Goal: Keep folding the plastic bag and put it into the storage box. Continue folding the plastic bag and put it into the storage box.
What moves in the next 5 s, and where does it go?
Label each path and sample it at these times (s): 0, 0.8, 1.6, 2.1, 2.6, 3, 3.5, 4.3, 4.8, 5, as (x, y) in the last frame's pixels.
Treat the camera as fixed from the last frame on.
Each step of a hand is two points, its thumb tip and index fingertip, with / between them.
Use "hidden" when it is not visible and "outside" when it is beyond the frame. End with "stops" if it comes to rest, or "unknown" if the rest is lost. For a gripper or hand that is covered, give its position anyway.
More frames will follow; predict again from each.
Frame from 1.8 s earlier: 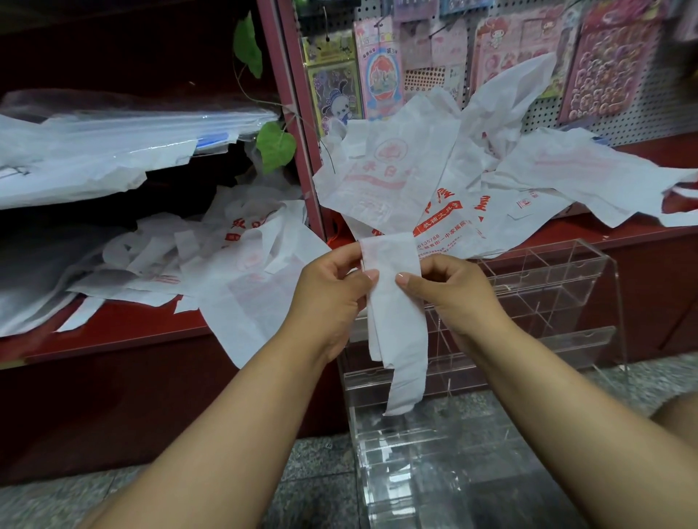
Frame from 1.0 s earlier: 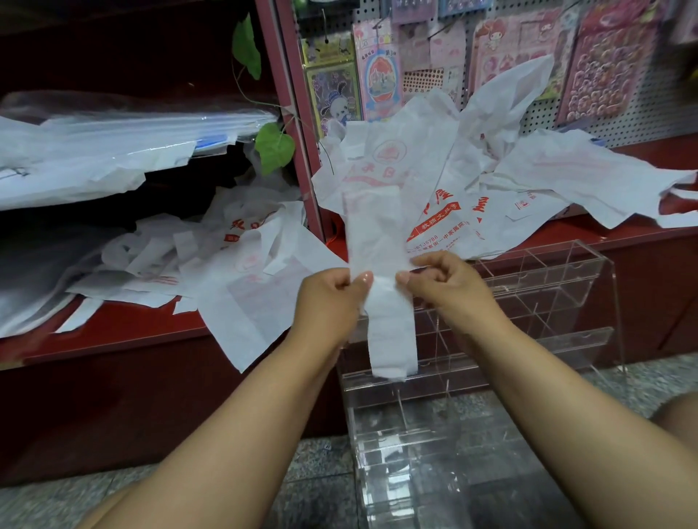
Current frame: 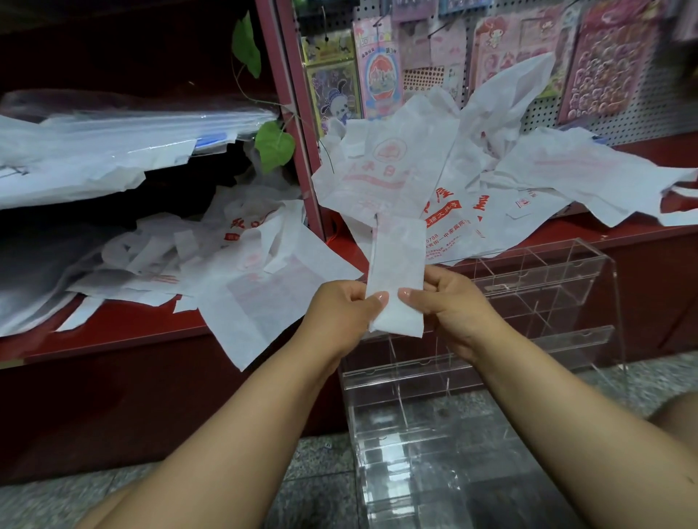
white plastic bag with faint red print: (397, 276) (388, 251) (406, 275) (399, 274) (409, 268) (409, 312) stops
white plastic bag with faint red print: (265, 284) (265, 284) (265, 284) (265, 284) (265, 284) (265, 284) (265, 284) (345, 308) (363, 312) (361, 298)
left hand: (384, 289)/(383, 306) (379, 273)/(390, 279) (393, 280)/(393, 300) (385, 258)/(390, 263) (392, 257)/(396, 260) (380, 272)/(382, 291) (291, 294)/(280, 297) (322, 263)/(328, 277) (285, 287)/(283, 302) (274, 265)/(263, 252)
right hand: (398, 294)/(392, 272) (402, 271)/(402, 279) (410, 261)/(424, 246) (404, 258)/(403, 257) (421, 254)/(424, 255) (417, 272)/(417, 275) (391, 286)/(399, 297) (419, 286)/(413, 291) (438, 291)/(436, 298) (448, 265)/(458, 250)

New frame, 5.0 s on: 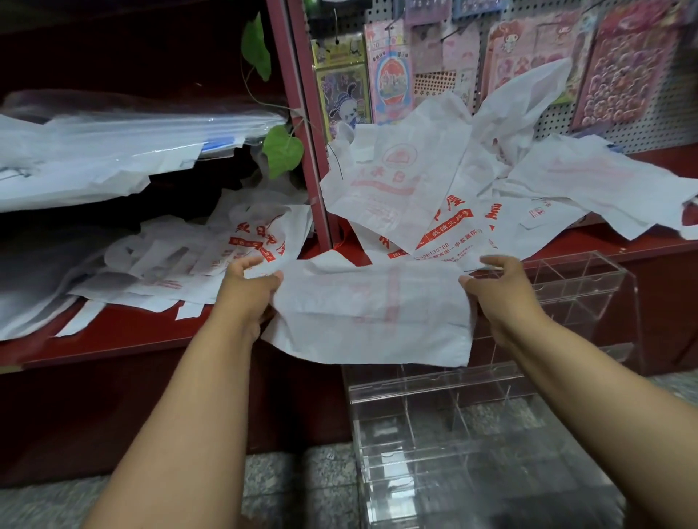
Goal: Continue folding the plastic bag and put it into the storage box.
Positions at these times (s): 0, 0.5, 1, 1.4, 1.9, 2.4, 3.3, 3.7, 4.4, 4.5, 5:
white plastic bag with faint red print: (371, 311) (368, 287) (371, 294) (375, 281) (371, 285) (379, 288) (377, 278) (372, 277) (373, 276) (371, 275) (377, 279)
left hand: (280, 273)/(269, 260) (271, 267)/(272, 244) (285, 289)/(293, 245) (284, 274)/(284, 244) (276, 256)/(272, 254) (272, 237)/(273, 241) (294, 292)/(296, 264) (288, 287)/(287, 270) (287, 282)/(286, 259) (287, 286)/(284, 261) (283, 284)/(277, 291)
right hand: (461, 277)/(471, 261) (464, 256)/(459, 229) (469, 256)/(469, 221) (470, 254)/(471, 219) (470, 244)/(472, 238) (472, 231)/(491, 218) (463, 272)/(458, 247) (459, 271)/(457, 244) (464, 273)/(458, 243) (459, 275)/(456, 243) (463, 247)/(462, 248)

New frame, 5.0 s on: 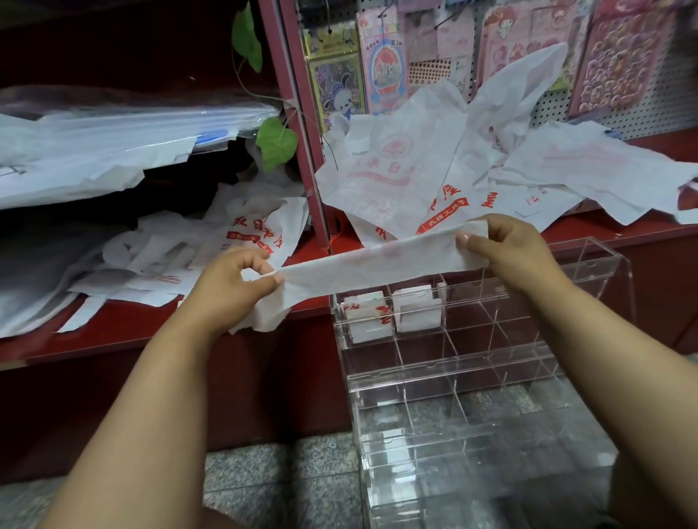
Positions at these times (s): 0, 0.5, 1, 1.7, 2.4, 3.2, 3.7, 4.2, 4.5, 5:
white plastic bag with faint red print: (371, 267) (382, 346) (377, 291) (391, 280) (397, 305) (402, 309) (411, 303) (381, 281) (368, 265) (389, 275)
left hand: (280, 275)/(273, 282) (398, 330)/(402, 334) (373, 268)/(381, 266) (379, 272)/(386, 278) (368, 244)/(386, 238) (388, 282)/(388, 233) (406, 295)/(412, 291) (372, 259)/(372, 279) (363, 260)/(368, 265) (386, 280)/(387, 287)
right hand: (458, 235)/(456, 236) (434, 245)/(429, 243) (386, 304)/(394, 313) (398, 266)/(397, 273) (404, 266)/(407, 264) (409, 263)/(415, 270) (420, 250)/(421, 257) (393, 293)/(401, 296) (388, 317)/(383, 320) (400, 288)/(391, 286)

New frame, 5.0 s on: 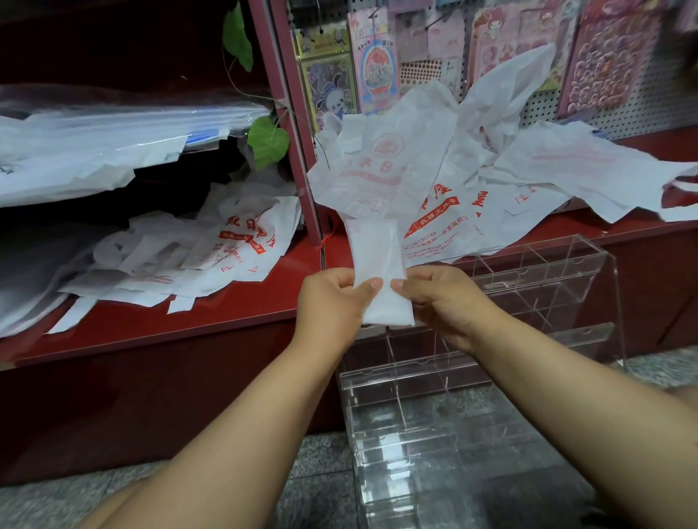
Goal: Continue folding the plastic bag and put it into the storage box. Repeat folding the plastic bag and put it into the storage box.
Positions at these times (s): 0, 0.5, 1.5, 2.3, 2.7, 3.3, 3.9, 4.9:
white plastic bag with faint red print: (380, 273) (384, 270) (389, 255) (401, 281) (410, 262) (412, 303) (408, 310) (408, 310)
left hand: (377, 278)/(377, 284) (382, 272)/(377, 294) (384, 272)/(386, 280) (383, 261)/(387, 261) (393, 251)/(396, 252) (394, 273)/(381, 300) (271, 267)/(258, 267) (222, 238)/(215, 251)
right hand: (390, 285)/(382, 283) (398, 283)/(401, 236) (397, 267)/(402, 274) (402, 265)/(404, 243) (425, 243)/(425, 243) (432, 274)/(427, 283) (412, 275)/(399, 277) (400, 275)/(390, 278)

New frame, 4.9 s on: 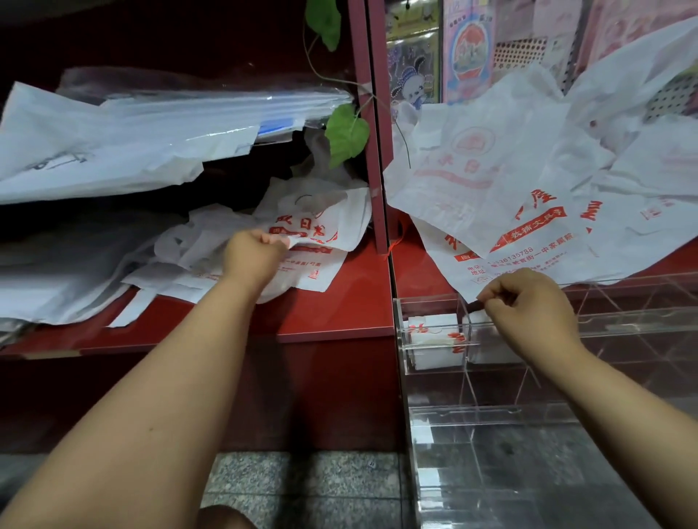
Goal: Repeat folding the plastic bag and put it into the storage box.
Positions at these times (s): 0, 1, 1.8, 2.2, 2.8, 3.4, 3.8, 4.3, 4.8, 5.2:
white plastic bag with bold red print: (294, 242) (386, 326) (438, 326) (463, 337) (464, 303) (471, 311) (459, 307) (454, 301) (451, 303) (449, 308)
left hand: (285, 241)/(278, 254) (401, 294)/(397, 312) (336, 296)/(331, 288) (347, 310)/(358, 284) (353, 275)/(351, 259) (340, 248)/(336, 254) (352, 281)/(320, 242) (340, 275)/(350, 260) (357, 323)/(359, 281) (347, 329)/(355, 296)
right hand: (492, 301)/(480, 304) (438, 333)/(437, 363) (544, 305)/(542, 301) (575, 283)/(563, 271) (590, 269)/(592, 251) (602, 245)/(584, 266) (576, 281)/(611, 259) (589, 272)/(581, 271) (568, 291)/(562, 261) (557, 303)/(552, 263)

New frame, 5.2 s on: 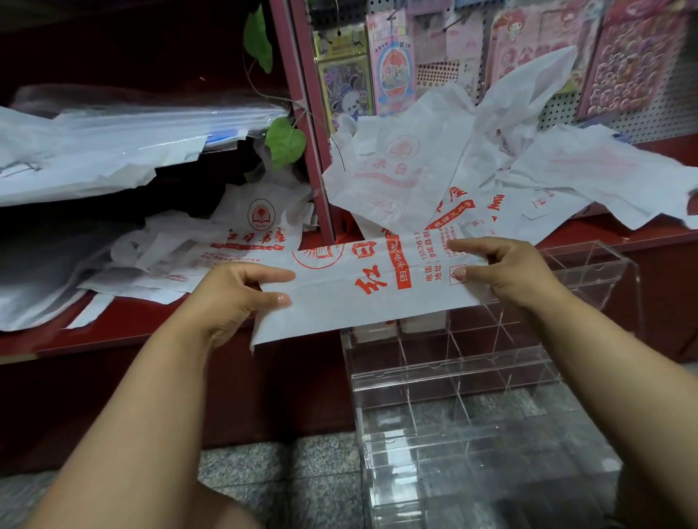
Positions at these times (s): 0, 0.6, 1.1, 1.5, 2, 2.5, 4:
white plastic bag with bold red print: (373, 281) (369, 274) (381, 314) (384, 301) (369, 298) (374, 302) (408, 320)
left hand: (289, 304)/(295, 276) (281, 284)/(279, 297) (377, 282)/(384, 280) (375, 265)/(382, 262) (369, 258)/(371, 244) (364, 257)/(371, 250) (373, 245)/(391, 248)
right hand: (453, 271)/(449, 240) (466, 226)/(466, 233) (373, 191)/(379, 191) (384, 226)/(406, 245) (372, 225)/(379, 235) (381, 227)/(387, 230) (409, 279)/(411, 273)

